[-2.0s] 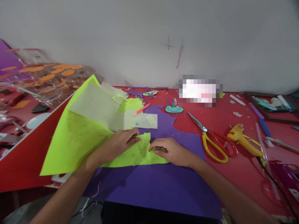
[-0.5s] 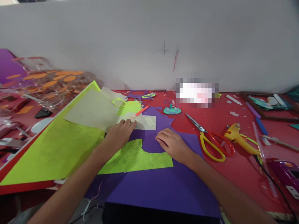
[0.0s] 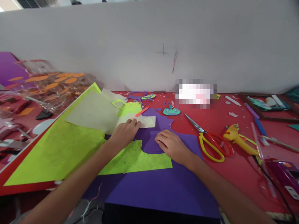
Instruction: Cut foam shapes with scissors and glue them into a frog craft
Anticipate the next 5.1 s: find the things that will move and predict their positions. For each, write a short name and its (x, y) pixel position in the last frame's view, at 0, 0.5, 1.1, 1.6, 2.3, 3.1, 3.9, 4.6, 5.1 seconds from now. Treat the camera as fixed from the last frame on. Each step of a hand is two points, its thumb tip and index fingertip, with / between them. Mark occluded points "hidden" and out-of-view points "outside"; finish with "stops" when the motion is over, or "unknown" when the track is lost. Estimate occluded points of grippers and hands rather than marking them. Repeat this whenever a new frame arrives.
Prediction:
neon yellow-green foam sheet: (78, 142) (78, 142) (78, 142) (78, 142) (78, 142) (80, 140) (110, 142) (119, 146) (118, 142)
cream sheet: (104, 114) (104, 114) (104, 114) (107, 116) (105, 113) (101, 111) (120, 112) (125, 116) (119, 114)
orange pen: (142, 112) (143, 113) (156, 102) (156, 111) (152, 107) stops
left hand: (136, 128)/(138, 127) (135, 113)/(137, 112) (154, 105)/(151, 108) (148, 124)/(148, 121) (127, 120)/(138, 104) (123, 122)/(129, 113) (137, 116)/(147, 103) (153, 126)/(158, 120) (138, 119)/(141, 112)
right hand: (157, 141)/(155, 143) (157, 141)/(155, 143) (157, 141)/(155, 143) (157, 141)/(156, 143) (157, 140)/(156, 141) (146, 167)/(144, 151) (164, 150)/(161, 150) (166, 147)/(164, 147) (164, 123)/(159, 124)

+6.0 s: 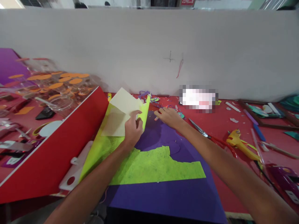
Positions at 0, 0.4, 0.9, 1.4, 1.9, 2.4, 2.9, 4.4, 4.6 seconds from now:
cream sheet: (121, 114) (125, 115) (126, 115) (131, 121) (134, 122) stops
orange pen: (158, 107) (178, 104) (183, 106) (200, 109) (174, 133) (175, 135) (183, 128) (168, 140) (164, 143)
teal foam frog face: (180, 115) (180, 115) (178, 118) (185, 125) (160, 160) (160, 160) (163, 161) (159, 158) (159, 159)
left hand: (139, 120)/(142, 114) (145, 122)/(149, 119) (146, 122)/(150, 119) (155, 127)/(160, 120) (155, 127)/(158, 127) (156, 128)/(158, 128) (164, 157)/(164, 149) (164, 171)/(168, 162) (164, 172)/(168, 164)
right hand: (159, 116)/(157, 114) (174, 114)/(174, 108) (178, 117)/(177, 113) (187, 121)/(194, 119) (166, 150)/(170, 143) (173, 149)/(174, 144) (175, 135)/(176, 134) (165, 145)/(162, 146) (163, 150)/(161, 151)

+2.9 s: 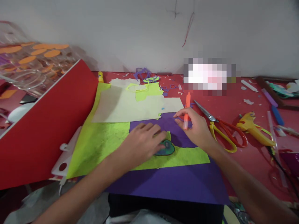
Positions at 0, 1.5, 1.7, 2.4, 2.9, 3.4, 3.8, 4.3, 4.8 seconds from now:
orange pen: (187, 110) (168, 126) (164, 129) (179, 110) (177, 127) (173, 125) (170, 127) (172, 125) (173, 125)
left hand: (163, 143)/(163, 135) (162, 157)/(167, 148) stops
right hand: (176, 120)/(177, 118) (164, 131)/(160, 132) (161, 136)/(159, 137) (174, 118)/(170, 117) (168, 124)/(164, 126) (163, 130)/(167, 133) (162, 133)/(166, 134) (163, 132)/(167, 133) (165, 131)/(169, 132)

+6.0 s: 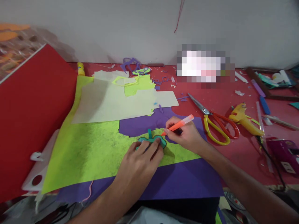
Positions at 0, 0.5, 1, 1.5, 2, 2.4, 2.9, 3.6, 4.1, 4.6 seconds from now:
orange pen: (178, 126) (178, 127) (178, 126) (180, 128) (179, 129) (180, 129) (178, 130) (175, 138) (178, 137) (183, 132)
left hand: (155, 154)/(161, 148) (154, 155)/(162, 147) (154, 155)/(163, 144) (155, 154)/(163, 145) (156, 154)/(163, 144) (156, 153)/(163, 144) (156, 154)/(164, 144) (154, 148)/(163, 146) (151, 147)/(162, 145) (152, 145)/(163, 143)
right hand: (166, 131)/(170, 133) (166, 133)/(170, 135) (166, 133)/(170, 135) (168, 133)/(172, 136) (169, 135)/(172, 138) (169, 135)/(172, 137) (169, 137)/(172, 139) (165, 144)/(170, 147) (166, 145)/(171, 147) (170, 139)/(173, 141)

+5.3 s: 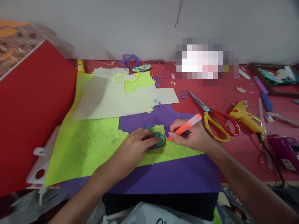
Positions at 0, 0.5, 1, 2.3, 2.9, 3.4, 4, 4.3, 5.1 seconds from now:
orange pen: (185, 127) (173, 144) (176, 141) (155, 122) (153, 124) (153, 124) (149, 124) (146, 125) (146, 125)
teal foam frog face: (154, 140) (153, 140) (152, 140) (147, 141) (146, 141) stops
left hand: (151, 142)/(162, 140) (148, 142)/(159, 143) (148, 141)/(159, 140) (155, 157)/(159, 145) (157, 159)/(160, 145) (156, 157)/(159, 145) (166, 165)/(160, 146) stops
right hand: (169, 135)/(172, 137) (158, 150)/(159, 152) (162, 146)/(165, 150) (145, 129)/(149, 133) (142, 130)/(146, 134) (141, 130)/(146, 134) (137, 131)/(142, 134) (134, 133)/(139, 136) (133, 132)/(139, 136)

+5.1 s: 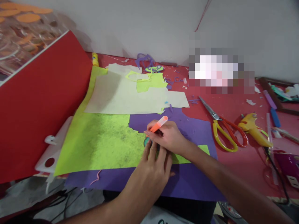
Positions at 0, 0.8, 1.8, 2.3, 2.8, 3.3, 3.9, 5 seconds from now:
orange pen: (157, 126) (159, 125) (159, 124) (158, 126) (155, 130) (154, 133) (152, 133) (192, 152)
left hand: (171, 169)/(168, 149) (172, 170)/(168, 150) (172, 170)/(168, 149) (173, 173)/(167, 150) (173, 175)/(167, 150) (173, 176)/(167, 151) (173, 176)/(166, 151) (147, 143)/(160, 145)
right hand: (146, 131)/(149, 135) (147, 131)/(150, 135) (148, 128)/(151, 132) (146, 132)/(149, 135) (142, 137)/(146, 138) (141, 140)/(145, 142) (140, 143)/(146, 144) (170, 147)/(168, 152)

